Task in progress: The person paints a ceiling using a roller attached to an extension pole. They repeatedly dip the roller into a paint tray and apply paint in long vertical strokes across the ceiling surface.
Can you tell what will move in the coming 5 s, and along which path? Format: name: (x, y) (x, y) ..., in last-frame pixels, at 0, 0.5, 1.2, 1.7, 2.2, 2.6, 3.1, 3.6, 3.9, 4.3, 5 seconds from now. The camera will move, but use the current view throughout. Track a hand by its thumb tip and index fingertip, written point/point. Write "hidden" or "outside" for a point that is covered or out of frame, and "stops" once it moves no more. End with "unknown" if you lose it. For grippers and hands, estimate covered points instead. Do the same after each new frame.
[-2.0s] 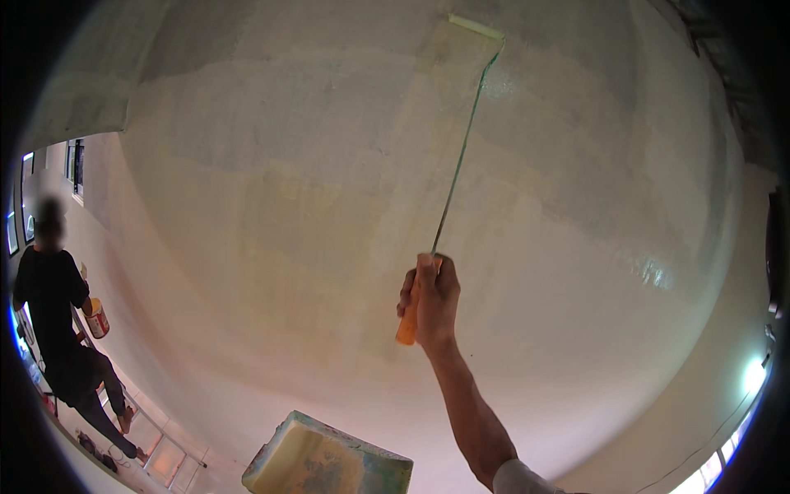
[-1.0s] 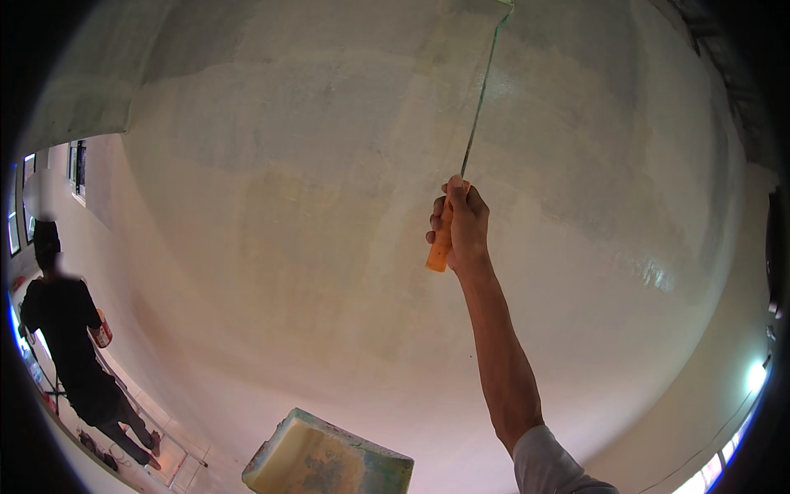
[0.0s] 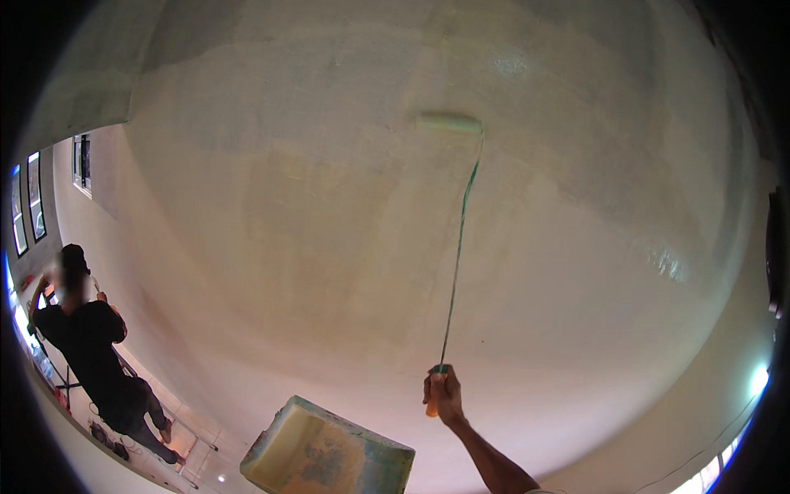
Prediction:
long-handled paint roller with orange grip: (458, 253) (446, 196) (446, 253) (431, 235) (437, 320) (464, 329) (460, 310) (443, 303) (432, 334) (425, 343) (442, 372)
paint-stained green paint tray: (326, 457) (325, 458) (323, 460) (323, 462) (319, 466) (318, 466) (323, 465) (319, 465) (317, 466) stops
left hand: outside/(293, 486) outside/(289, 483) (284, 493)/(287, 484) outside/(285, 484) outside/(281, 485) outside/(276, 485) outside/(282, 483) (281, 491)/(284, 483) (276, 492)/(279, 474) (274, 492)/(279, 475) (270, 488)/(275, 480)
right hand: (434, 373)/(431, 374) (426, 312)/(419, 321) (439, 371)/(437, 378) (423, 351)/(421, 362) (428, 433)/(427, 439) (435, 442)/(429, 450) (434, 418)/(431, 427) (423, 405)/(419, 415) (413, 430)/(411, 437) (415, 437)/(415, 445) (416, 469)/(413, 474)

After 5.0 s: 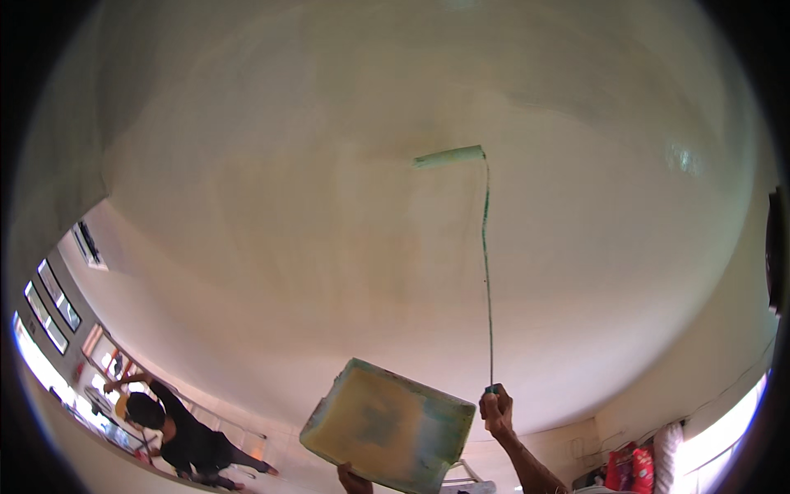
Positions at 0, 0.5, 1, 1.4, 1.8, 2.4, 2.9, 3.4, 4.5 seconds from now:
long-handled paint roller with orange grip: (488, 278) (480, 226) (493, 278) (517, 240) (500, 272) (503, 230) (498, 238) (512, 273) (526, 279)
right hand: (490, 392)/(489, 401) (466, 341)/(461, 356) (477, 391)/(473, 401) (496, 356)/(490, 368) (484, 381)/(478, 390) (496, 344)/(489, 358) (494, 353)/(489, 363) (493, 393)/(485, 404) (518, 385)/(511, 397)

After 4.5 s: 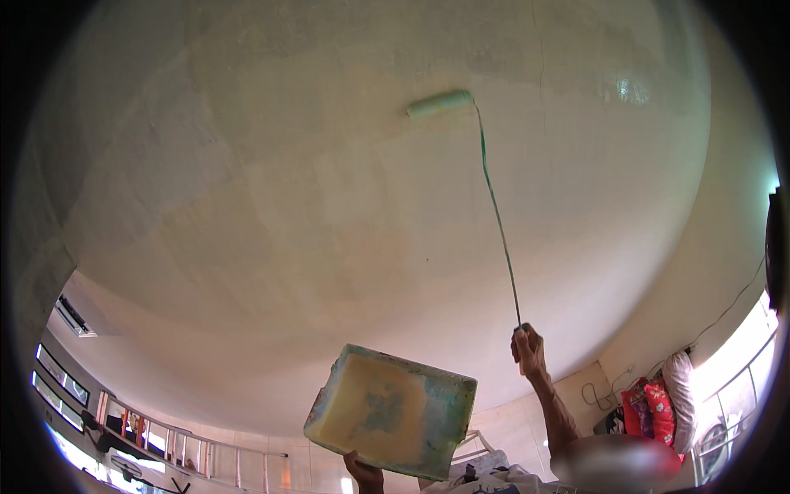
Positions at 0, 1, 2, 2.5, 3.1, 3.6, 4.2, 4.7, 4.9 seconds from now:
long-handled paint roller with orange grip: (500, 222) (523, 234) (520, 213) (557, 242) (560, 210) (563, 189) (565, 188) (559, 204) (560, 181)
left hand: (358, 454)/(355, 440) (349, 453)/(353, 433) (348, 452)/(353, 432) (343, 450)/(350, 429) stops
right hand: (520, 328)/(518, 342) (529, 338)/(522, 353) (529, 321)/(523, 334) (558, 354)/(548, 369) (564, 328)/(553, 344) (571, 303)/(560, 317) (575, 302)/(565, 317) (569, 322)/(559, 334) (570, 301)/(560, 316)

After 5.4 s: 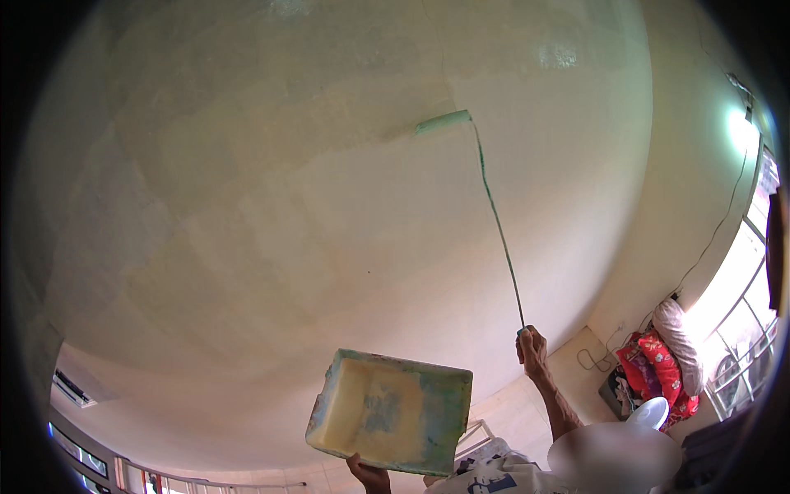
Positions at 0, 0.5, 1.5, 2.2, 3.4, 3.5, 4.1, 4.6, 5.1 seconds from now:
long-handled paint roller with orange grip: (500, 231) (516, 205) (517, 225) (540, 211) (531, 225) (534, 203) (548, 215) (552, 212) (552, 191)
right hand: (525, 329)/(520, 343) (539, 296)/(531, 314) (542, 311)/(536, 327) (561, 297)/(555, 315) (552, 307)/(548, 324) (553, 291)/(549, 309) (567, 297)/(563, 316) (574, 289)/(570, 308) (573, 277)/(568, 297)

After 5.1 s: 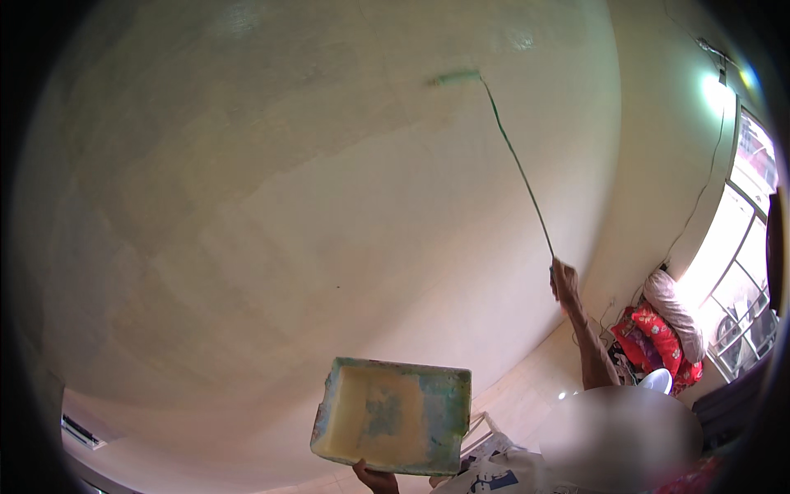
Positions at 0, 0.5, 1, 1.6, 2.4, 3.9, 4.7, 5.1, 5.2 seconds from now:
long-handled paint roller with orange grip: (525, 179) (520, 176) (532, 219) (524, 182) (519, 193) (450, 386) (494, 385) (473, 389) (484, 385)
right hand: (556, 259)/(554, 279) (544, 254)/(545, 276) (557, 295)/(555, 315) (545, 268)/(530, 296) (545, 283)/(536, 311) (545, 382)/(536, 370) (599, 360)/(593, 352) (577, 365)/(571, 356) (586, 360)/(580, 351)

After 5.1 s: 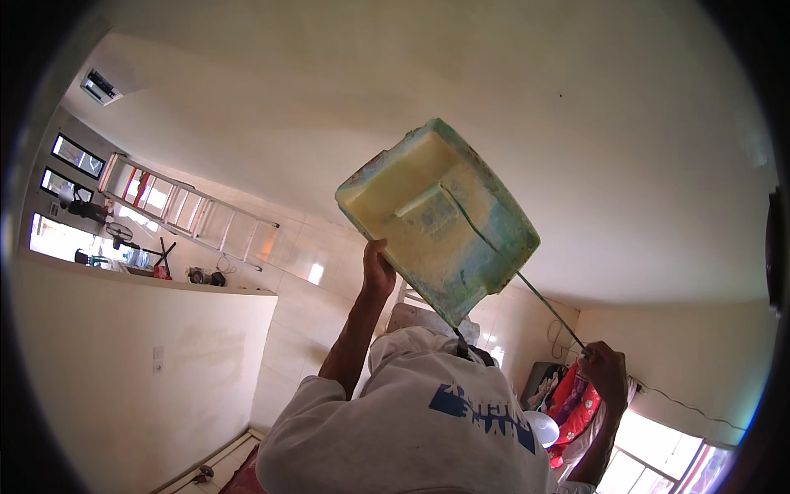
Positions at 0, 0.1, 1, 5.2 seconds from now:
long-handled paint roller with orange grip: (515, 270) (524, 278) (474, 231) hidden
paint-stained green paint tray: (438, 219) (439, 219) (424, 202) hidden
left hand: (381, 241)/(386, 223) (381, 242)/(386, 222) (367, 232)/(381, 214) unknown
right hand: (585, 363)/(590, 352) (591, 368)/(597, 358) (569, 335)/(575, 331) outside

